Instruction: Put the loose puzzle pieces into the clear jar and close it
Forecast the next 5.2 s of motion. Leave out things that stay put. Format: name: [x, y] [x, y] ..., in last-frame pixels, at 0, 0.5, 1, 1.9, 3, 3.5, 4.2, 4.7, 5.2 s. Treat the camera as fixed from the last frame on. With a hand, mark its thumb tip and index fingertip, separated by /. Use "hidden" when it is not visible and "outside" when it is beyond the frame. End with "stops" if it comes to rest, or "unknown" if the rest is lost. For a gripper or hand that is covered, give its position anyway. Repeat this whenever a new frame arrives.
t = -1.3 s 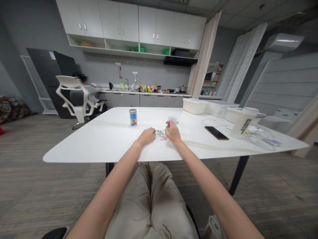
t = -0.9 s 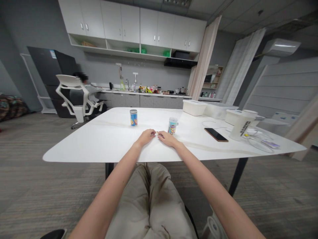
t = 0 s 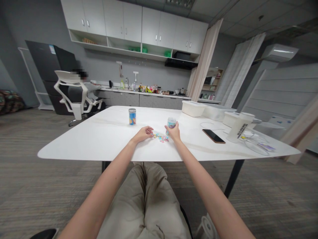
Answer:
clear jar with teal label: [171, 125] [161, 128] [167, 125] [165, 126] [167, 125] [165, 125] [160, 127] [167, 124] [166, 125]
left hand: [154, 137]/[153, 131] [152, 126]/[154, 126] [150, 130]/[154, 128] [155, 137]/[155, 137] [152, 137]/[154, 136] [154, 137]/[156, 135] [154, 127]/[153, 124] [152, 134]/[153, 132] [154, 136]/[157, 135]
right hand: [166, 126]/[174, 121] [162, 133]/[162, 125] [164, 128]/[168, 122] [163, 129]/[167, 124] [164, 128]/[169, 123] [163, 129]/[168, 124] [163, 132]/[162, 125] [164, 126]/[169, 121] [163, 127]/[168, 123]

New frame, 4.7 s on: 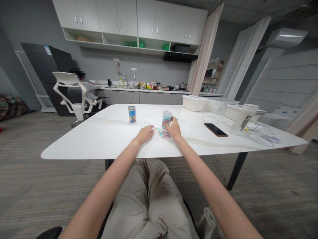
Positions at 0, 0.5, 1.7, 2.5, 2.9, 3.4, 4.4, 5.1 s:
clear jar with teal label: [167, 119] [166, 121] [162, 121] [168, 123] [164, 122] [161, 123] [167, 123] [161, 124]
left hand: [152, 131]/[154, 128] [155, 133]/[158, 131] [149, 125]/[153, 120] [154, 131]/[156, 131] [154, 122]/[152, 119] [154, 119]/[156, 117] [159, 134]/[160, 131] [156, 121]/[156, 119]
right hand: [164, 122]/[169, 117] [163, 123]/[168, 119] [161, 127]/[164, 119] [165, 125]/[169, 121] [164, 127]/[166, 120] [163, 129]/[163, 121] [164, 125]/[168, 121] [162, 129]/[162, 121]

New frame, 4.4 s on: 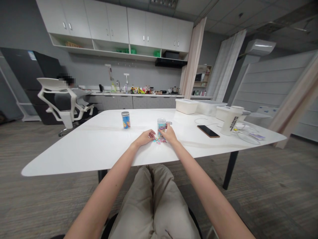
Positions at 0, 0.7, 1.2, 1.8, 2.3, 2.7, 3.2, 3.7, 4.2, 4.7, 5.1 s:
left hand: [154, 139]/[155, 136] [151, 126]/[150, 125] [155, 140]/[155, 139] [156, 141]/[158, 140] [156, 141]/[158, 140] [156, 141]/[159, 140] [156, 135]/[156, 135] [150, 127]/[152, 128] [153, 140]/[154, 139] [153, 135]/[152, 133] [149, 125]/[151, 125]

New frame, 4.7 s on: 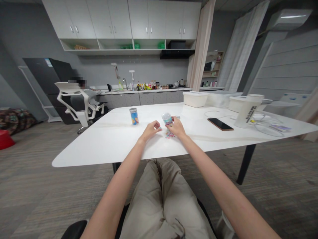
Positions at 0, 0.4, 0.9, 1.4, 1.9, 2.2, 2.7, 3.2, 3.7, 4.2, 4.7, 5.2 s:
small puzzle piece: hidden hidden hidden hidden [164, 134] [158, 122] [161, 121] hidden hidden hidden hidden hidden
left hand: [161, 130]/[160, 128] [157, 120]/[159, 120] [165, 134]/[165, 133] [165, 135]/[166, 134] [164, 135]/[164, 134] [158, 122]/[158, 122] [159, 122]/[160, 122] [165, 131]/[164, 132] [166, 137]/[166, 136] [165, 135]/[164, 136] [165, 136]/[164, 136] [163, 137]/[164, 136]

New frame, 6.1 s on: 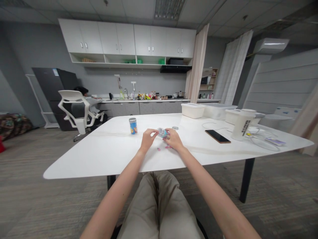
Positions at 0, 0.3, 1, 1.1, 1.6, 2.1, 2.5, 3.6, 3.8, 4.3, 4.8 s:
clear jar with teal label: [163, 133] [165, 132] [166, 131] [165, 132] [162, 134] [171, 131] [171, 132] [163, 134] [165, 130] [171, 132] [168, 131]
pink puzzle piece: [158, 149] [158, 149] [155, 134] [154, 132] hidden hidden hidden hidden hidden hidden hidden
pink puzzle piece: hidden hidden hidden hidden hidden [167, 146] [167, 147] [158, 132] hidden hidden hidden
small puzzle piece: hidden hidden hidden hidden hidden hidden hidden hidden hidden [166, 147] [162, 135]
left hand: [157, 133]/[158, 133] [154, 132]/[156, 131] [155, 134]/[155, 135] [154, 131]/[154, 132] [155, 132]/[157, 128] [167, 149]/[167, 147] [166, 149]/[167, 147] [156, 133]/[159, 133] [155, 134]/[158, 132] [165, 147]/[167, 148] [160, 136]/[163, 136]
right hand: [164, 139]/[164, 131] [165, 137]/[166, 130] [166, 136]/[168, 129] [166, 137]/[167, 130] [164, 139]/[163, 131] [168, 134]/[173, 129] [168, 134]/[172, 130] [164, 138]/[164, 131] [165, 136]/[168, 129] [168, 134]/[172, 129] [166, 135]/[169, 129]

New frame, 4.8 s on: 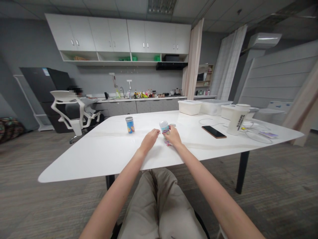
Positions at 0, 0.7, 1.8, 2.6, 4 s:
left hand: [158, 134]/[160, 133] [154, 130]/[157, 128] [156, 125]/[157, 122] [169, 145]/[170, 144] [154, 128]/[157, 125]
right hand: [164, 132]/[167, 126] [162, 134]/[163, 127] [162, 136]/[163, 128] [161, 132]/[165, 127] [160, 135]/[158, 128]

